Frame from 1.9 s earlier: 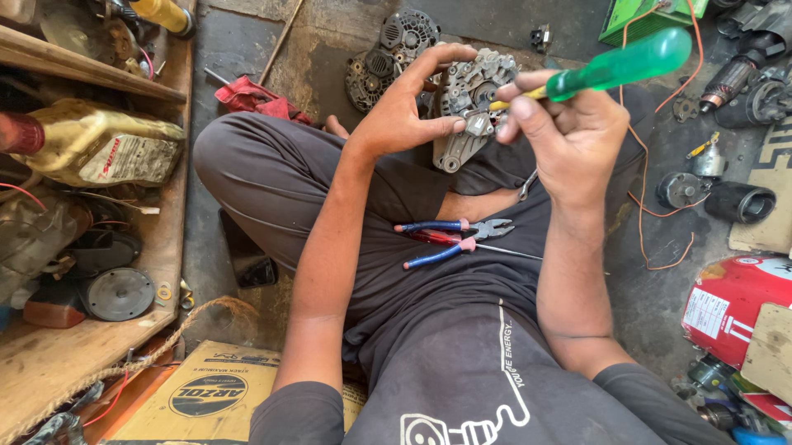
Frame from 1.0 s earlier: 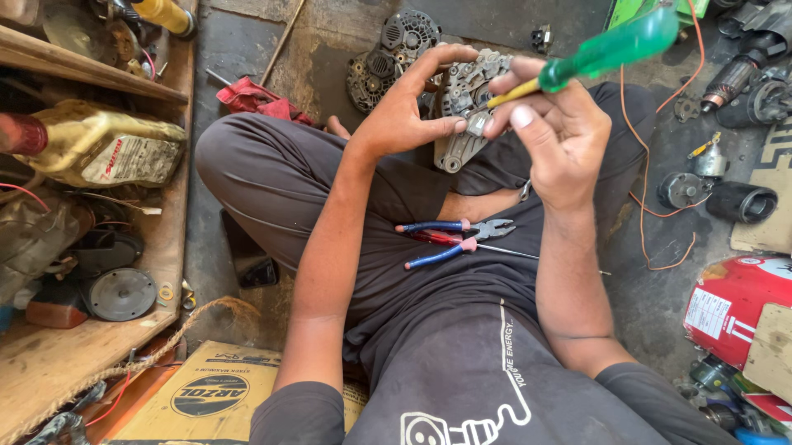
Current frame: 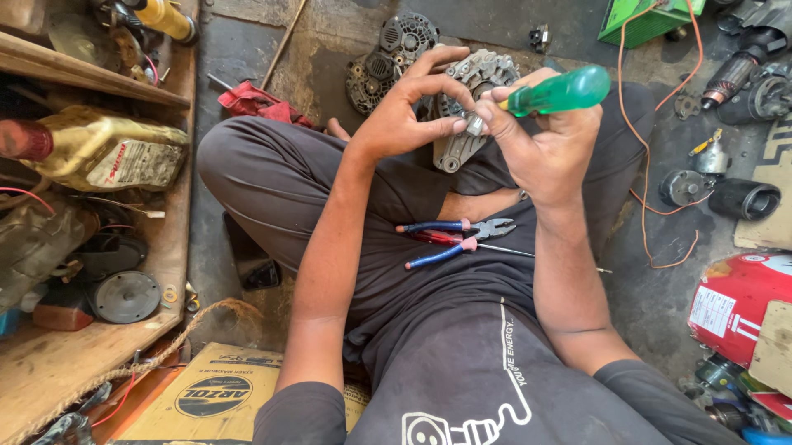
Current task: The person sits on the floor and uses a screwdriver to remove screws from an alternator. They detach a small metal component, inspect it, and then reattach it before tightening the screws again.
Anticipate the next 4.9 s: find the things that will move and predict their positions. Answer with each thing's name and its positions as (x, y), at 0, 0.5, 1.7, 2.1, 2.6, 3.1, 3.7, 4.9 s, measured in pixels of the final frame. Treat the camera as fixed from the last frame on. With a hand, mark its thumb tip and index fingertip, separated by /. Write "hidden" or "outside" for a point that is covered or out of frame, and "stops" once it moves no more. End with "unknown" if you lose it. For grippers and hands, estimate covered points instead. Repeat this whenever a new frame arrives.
green-handled screwdriver: (535, 99) (626, 73) (548, 101) (551, 116) (555, 132) (593, 141) (512, 120) (570, 224)
silver alternator: (474, 101) (465, 110) (480, 109) (472, 114) (476, 113) (482, 108) (477, 105) (491, 106)
left hand: (461, 130)/(466, 107) (471, 132)/(479, 107) (493, 144)/(465, 58) (493, 147)/(463, 62) (493, 146)/(463, 63) (490, 147)/(468, 59) (485, 142)/(466, 56) (333, 37)/(307, 16)
right hand: (484, 104)/(496, 97) (605, 111)/(570, 131) (610, 36)/(589, 93) (574, 81)/(563, 123) (639, 73)/(561, 105) (547, 123)/(553, 118) (491, 113)/(502, 112) (519, 219)/(542, 188)

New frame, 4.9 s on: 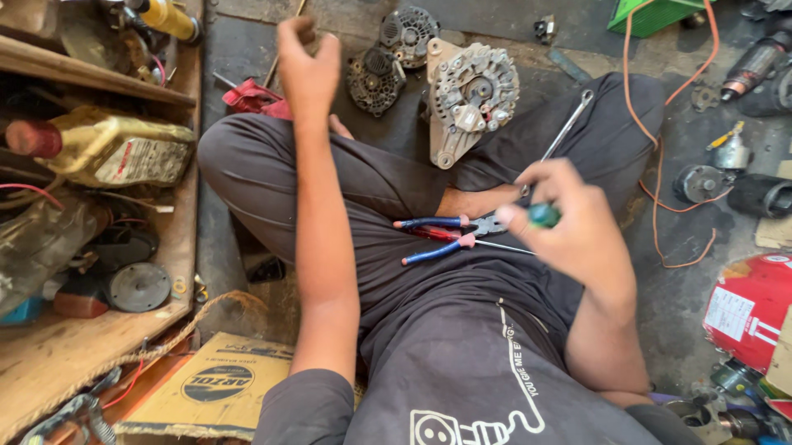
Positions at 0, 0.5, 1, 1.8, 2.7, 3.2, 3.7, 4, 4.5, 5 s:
green-handled screwdriver: (542, 216) (501, 251) (494, 211) stops
silver alternator: (473, 96) (473, 96) (473, 96) (473, 96) (479, 103) (479, 116) (439, 120) (435, 125) (445, 120) (446, 125)
dark round vented alternator cover: (375, 80) (377, 75) (409, 79) (482, 180) (546, 163) (551, 152) (486, 110) (485, 109) (491, 102) (491, 106)
left hand: (330, 34)/(304, 14) (398, 109)/(346, 49) (430, 126)/(360, 45) (488, 237)/(450, 134) (464, 137)/(485, 52) (508, 144)/(439, 91) (457, 162)/(451, 74) (463, 161)/(461, 67) (466, 150)/(463, 65) (465, 157)/(464, 70)
right hand: (506, 214)/(529, 182) (451, 261)/(458, 228) (478, 215)/(488, 197) (490, 235)/(497, 165) (508, 207)/(567, 164) (515, 198)/(574, 151) (470, 161)/(510, 103) (467, 155)/(513, 110) (469, 146)/(517, 105) (467, 153)/(519, 108)

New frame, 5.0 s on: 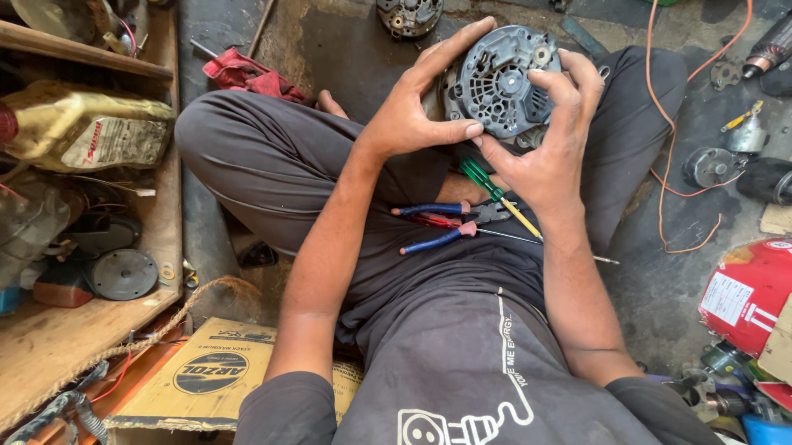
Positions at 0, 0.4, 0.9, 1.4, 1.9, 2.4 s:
right hand: (476, 130)/(539, 80) (476, 130)/(541, 82) (472, 124)/(540, 88) (470, 125)/(542, 92) (472, 121)/(545, 90) (472, 134)/(535, 100)

